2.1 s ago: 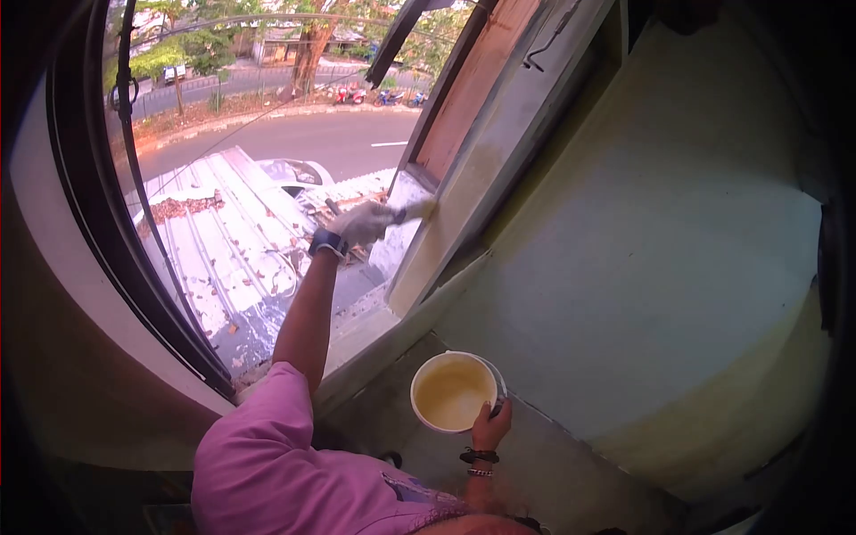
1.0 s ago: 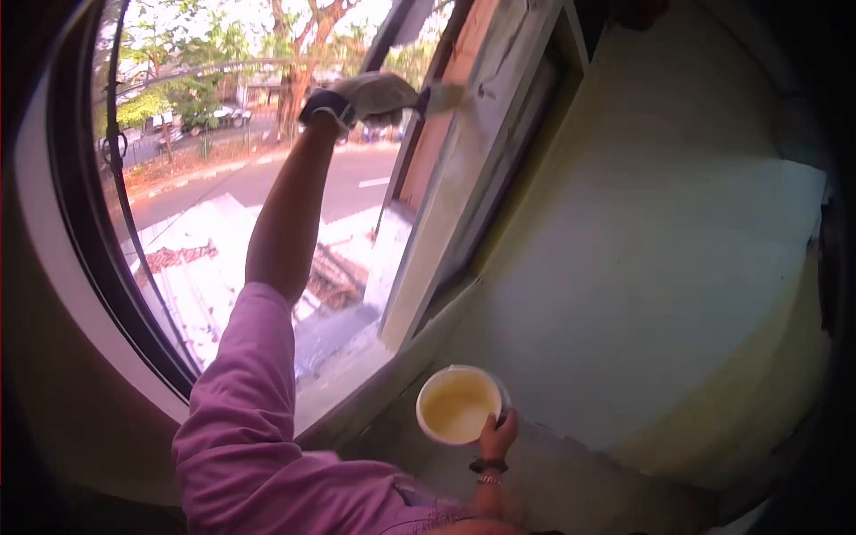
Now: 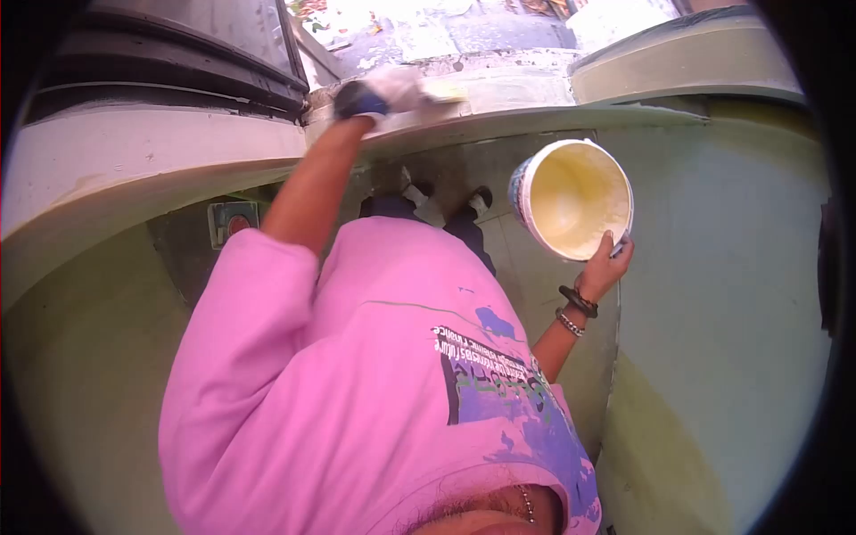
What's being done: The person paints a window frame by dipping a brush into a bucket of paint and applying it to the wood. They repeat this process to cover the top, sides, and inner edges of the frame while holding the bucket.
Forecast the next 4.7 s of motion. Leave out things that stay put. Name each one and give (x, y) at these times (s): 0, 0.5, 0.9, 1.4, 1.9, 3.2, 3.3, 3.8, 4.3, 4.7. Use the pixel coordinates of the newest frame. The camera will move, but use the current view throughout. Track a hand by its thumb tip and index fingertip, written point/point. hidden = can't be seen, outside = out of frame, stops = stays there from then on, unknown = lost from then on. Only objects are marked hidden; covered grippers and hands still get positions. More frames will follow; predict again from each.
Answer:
white paint bucket: (574, 199) (569, 206) (551, 211) (537, 213) (535, 210) (525, 225) (523, 223) (526, 225) (543, 203) (591, 200)
paintbrush with dark blue handle: (428, 102) (463, 87) (270, 138) (235, 119) (316, 108) (519, 199) (519, 191) (526, 205) (700, 87) hidden
left hand: (411, 96)/(414, 93) (426, 96)/(433, 94) (279, 151)/(279, 141) (233, 108)/(232, 106) (301, 116)/(304, 115) (531, 208)/(516, 197) (529, 203)/(514, 193) (540, 210)/(531, 207) (625, 55)/(654, 63) unknown
right hand: (610, 233)/(616, 231) (603, 236)/(617, 235) (588, 235)/(596, 230) (575, 233)/(585, 227) (572, 234)/(583, 226) (565, 232)/(577, 218) (563, 231)/(575, 217) (567, 234)/(580, 221) (593, 223)/(603, 211) (626, 232)/(641, 226)

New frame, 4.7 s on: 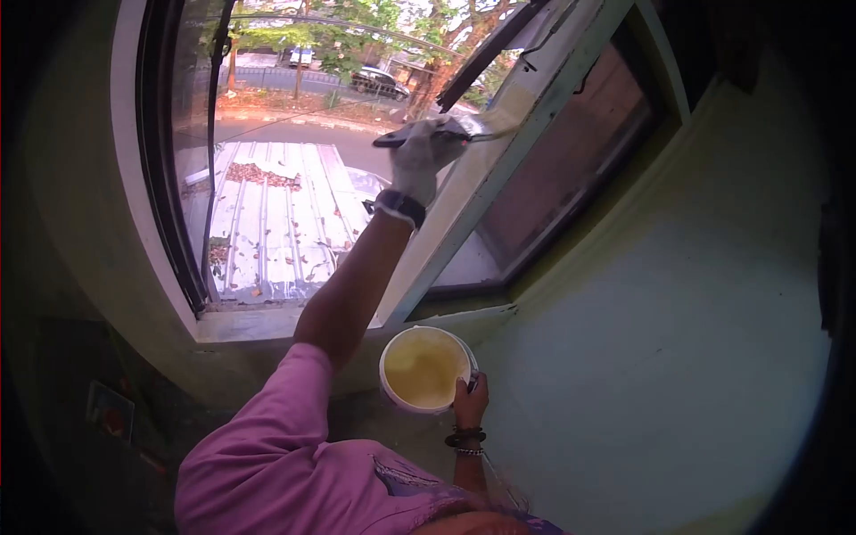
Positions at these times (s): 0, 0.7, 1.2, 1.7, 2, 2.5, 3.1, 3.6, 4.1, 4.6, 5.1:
white paint bucket: (427, 369) (417, 385) (417, 386) (420, 387) (431, 394) (432, 392) (426, 381) (419, 378) (430, 396) (422, 394) (409, 399)
paintbrush with dark blue handle: (448, 131) (466, 71) (461, 82) outside (482, 32) (460, 55) (455, 44) (437, 159) (426, 137) (376, 315) (417, 377)
left hand: (429, 113)/(443, 113) (448, 68)/(456, 64) (438, 85)/(448, 83) outside (471, 15)/(482, 14) (449, 33)/(462, 32) (441, 49)/(453, 47) (415, 155)/(424, 157) (423, 126)/(437, 131) (373, 309)/(380, 309) (421, 388)/(421, 383)
right hand: (461, 380)/(472, 373) (446, 406)/(460, 405) (445, 409)/(459, 410) (447, 412)/(462, 413) (454, 420)/(468, 423) (458, 417)/(472, 419) (454, 404)/(469, 405) (449, 400)/(462, 400) (458, 418)/(470, 418) (452, 414)/(466, 413) (439, 416)/(453, 414)

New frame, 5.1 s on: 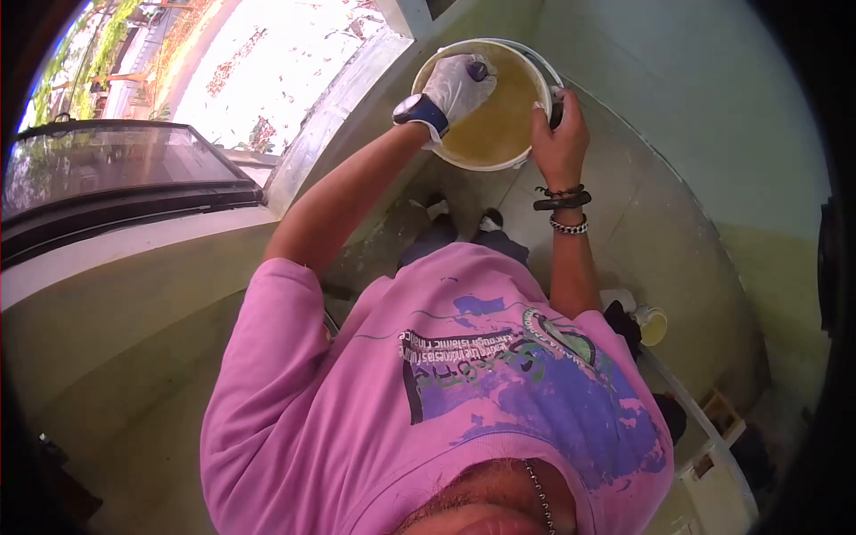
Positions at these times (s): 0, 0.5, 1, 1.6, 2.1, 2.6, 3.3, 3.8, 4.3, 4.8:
white paint bucket: (484, 106) (498, 108) (510, 99) (523, 88) (524, 87) (524, 84) (536, 82) (535, 85) (531, 83) (545, 84)
left hand: (491, 82)/(488, 76) (504, 99)/(502, 81) unknown
right hand: (536, 107)/(553, 94) (545, 115)/(563, 103) (563, 110)/(580, 94) (572, 103)/(589, 92) (572, 104)/(590, 94) (574, 101)/(591, 91) (586, 99)/(602, 90) (582, 103)/(600, 94) (577, 99)/(596, 90) (588, 101)/(608, 94)

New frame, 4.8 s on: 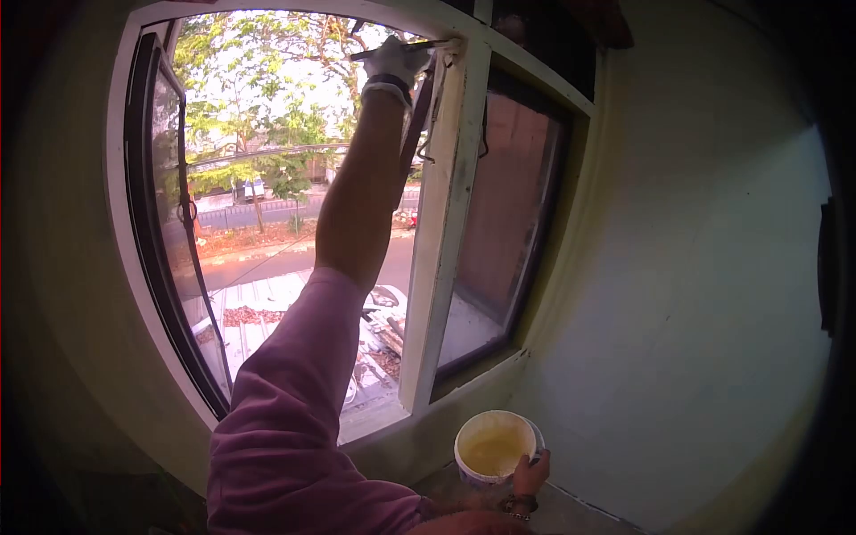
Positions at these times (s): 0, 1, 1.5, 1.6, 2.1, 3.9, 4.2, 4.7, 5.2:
white paint bucket: (496, 448) (494, 424) (490, 423) (492, 424) (491, 422) (495, 428) stops
paintbrush with dark blue handle: (412, 47) (465, 366) (494, 406) (494, 404) (511, 413) (448, 37) (398, 57) (400, 52) (407, 69)
left hand: (406, 50)/(398, 52) (467, 361)/(476, 357) (497, 415)/(499, 410) (496, 413)/(497, 408) (511, 422)/(511, 417) (440, 28)/(447, 35) (390, 56)/(395, 52) (392, 55)/(400, 49) (398, 74)/(408, 68)
right hand: (523, 458)/(537, 451) (526, 430)/(542, 423) (524, 428)/(537, 423) (525, 428)/(538, 423) (526, 431)/(539, 424) (529, 435)/(544, 429) stops

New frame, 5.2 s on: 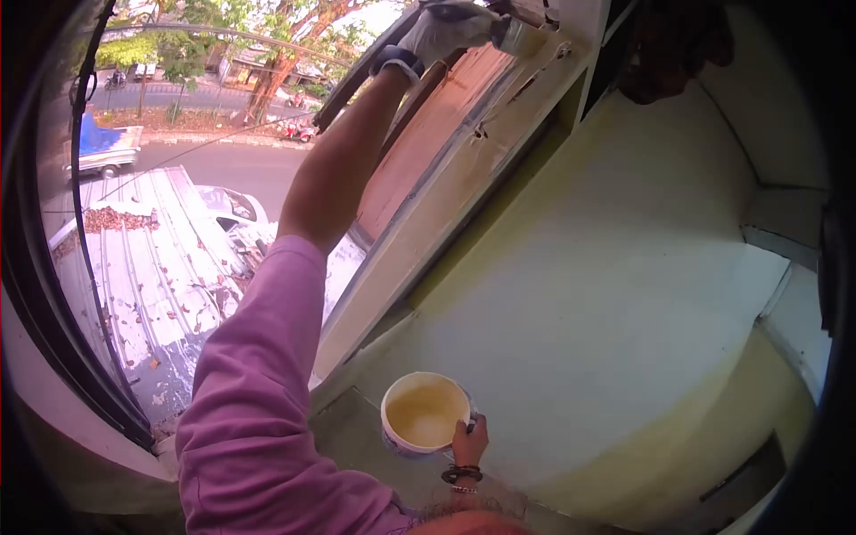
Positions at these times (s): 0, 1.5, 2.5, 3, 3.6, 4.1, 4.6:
white paint bucket: (425, 415) (428, 424) (448, 441) (448, 447) (438, 444) (440, 445) (434, 441)
paintbrush with dark blue handle: (490, 25) (402, 153) (402, 126) (334, 224) (338, 241) (343, 257) (336, 321)
left hand: (478, 25)/(487, 23) (389, 126)/(398, 128) (388, 97)/(398, 100) (331, 208)/(337, 212) (334, 228)/(340, 229) (321, 239)/(331, 238) (311, 306)/(316, 310)
right hand: (460, 423)/(470, 416) (462, 428)/(472, 423) (480, 446)/(490, 447) (478, 452)/(489, 450) (470, 439)/(477, 438) (473, 443)/(478, 440) (464, 437)/(469, 434)

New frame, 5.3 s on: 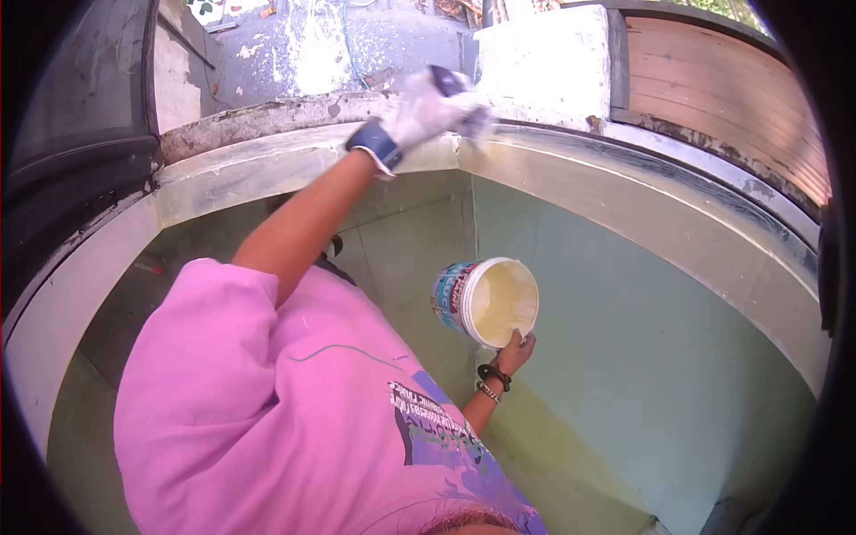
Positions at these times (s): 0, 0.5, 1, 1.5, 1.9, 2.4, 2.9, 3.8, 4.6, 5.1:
white paint bucket: (488, 302) (487, 298) (484, 307) (482, 310) (484, 306) (485, 302) (493, 292) (512, 320) (503, 297) (505, 306)
paintbrush with dark blue handle: (461, 103) (458, 123) (716, 127) hidden hidden hidden (571, 231) (528, 314) (651, 478) hidden
left hand: (474, 99)/(470, 105) (462, 106)/(459, 113) (708, 113)/(715, 117) unknown
right hand: (517, 330)/(521, 328) (514, 331)/(520, 329) (507, 337)/(513, 337) (504, 342)/(511, 342) (504, 335)/(513, 338) (505, 333)/(513, 334) (509, 320)/(523, 317) (530, 341)/(542, 337) (518, 324)/(531, 315) (521, 328)/(533, 323)

